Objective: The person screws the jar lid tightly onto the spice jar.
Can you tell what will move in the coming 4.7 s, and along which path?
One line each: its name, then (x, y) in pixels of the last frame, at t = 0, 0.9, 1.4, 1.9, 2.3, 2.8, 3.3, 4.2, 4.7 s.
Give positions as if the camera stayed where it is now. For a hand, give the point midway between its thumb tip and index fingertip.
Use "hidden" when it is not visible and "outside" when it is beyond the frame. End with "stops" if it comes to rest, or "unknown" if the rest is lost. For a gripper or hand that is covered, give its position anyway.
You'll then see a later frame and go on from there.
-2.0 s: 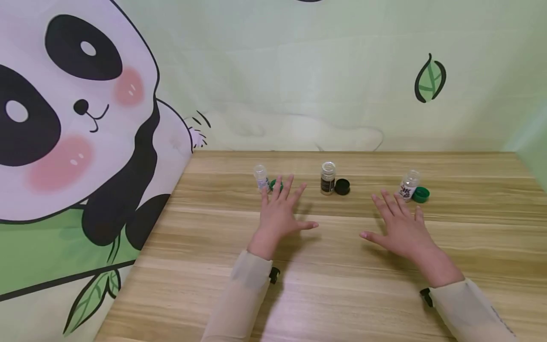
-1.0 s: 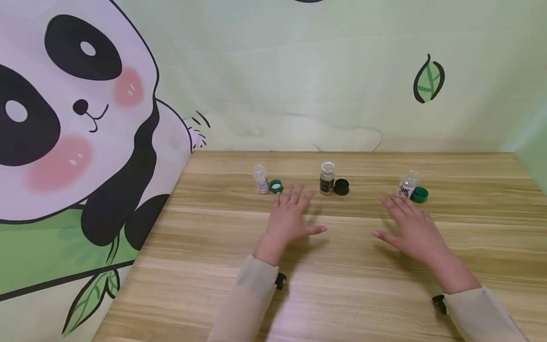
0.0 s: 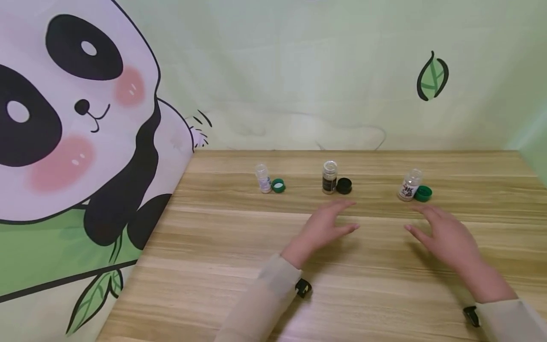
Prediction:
left hand: (347, 209) (374, 202) (380, 193) (388, 188) (391, 185) (392, 185) (395, 183) (400, 181) (400, 184)
right hand: (393, 212) (416, 207) (419, 200) (420, 195) (417, 192) (418, 190) (416, 190) (412, 190) (410, 190)

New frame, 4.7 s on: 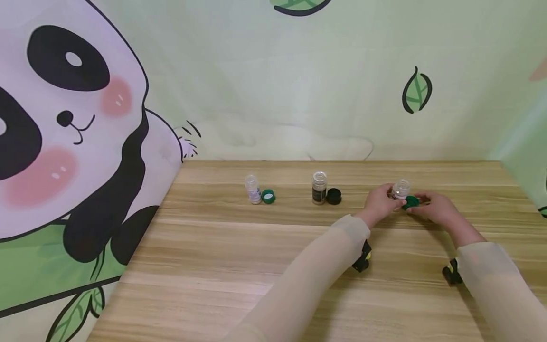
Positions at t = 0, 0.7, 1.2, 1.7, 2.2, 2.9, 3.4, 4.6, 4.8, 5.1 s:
green jar lid: (411, 201) (411, 202) (411, 201) (414, 200) (422, 198) (425, 192) (422, 189) (420, 185) stops
right hand: (399, 199) (398, 201) (398, 199) (402, 197) (408, 196) (412, 190) (408, 187) (403, 184) (401, 183) (398, 180)

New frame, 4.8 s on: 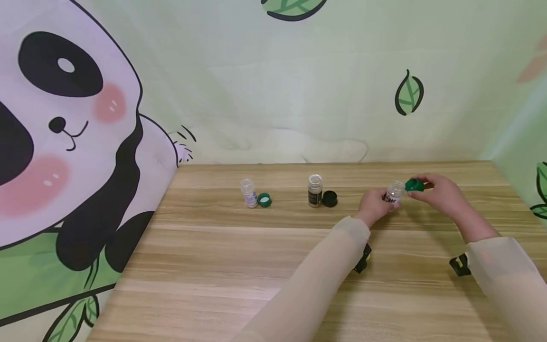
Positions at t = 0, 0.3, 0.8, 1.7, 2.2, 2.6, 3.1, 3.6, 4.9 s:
green jar lid: (415, 185) (413, 182) (403, 182) (400, 183) stops
right hand: (396, 184) (392, 181) (384, 182) (381, 184) stops

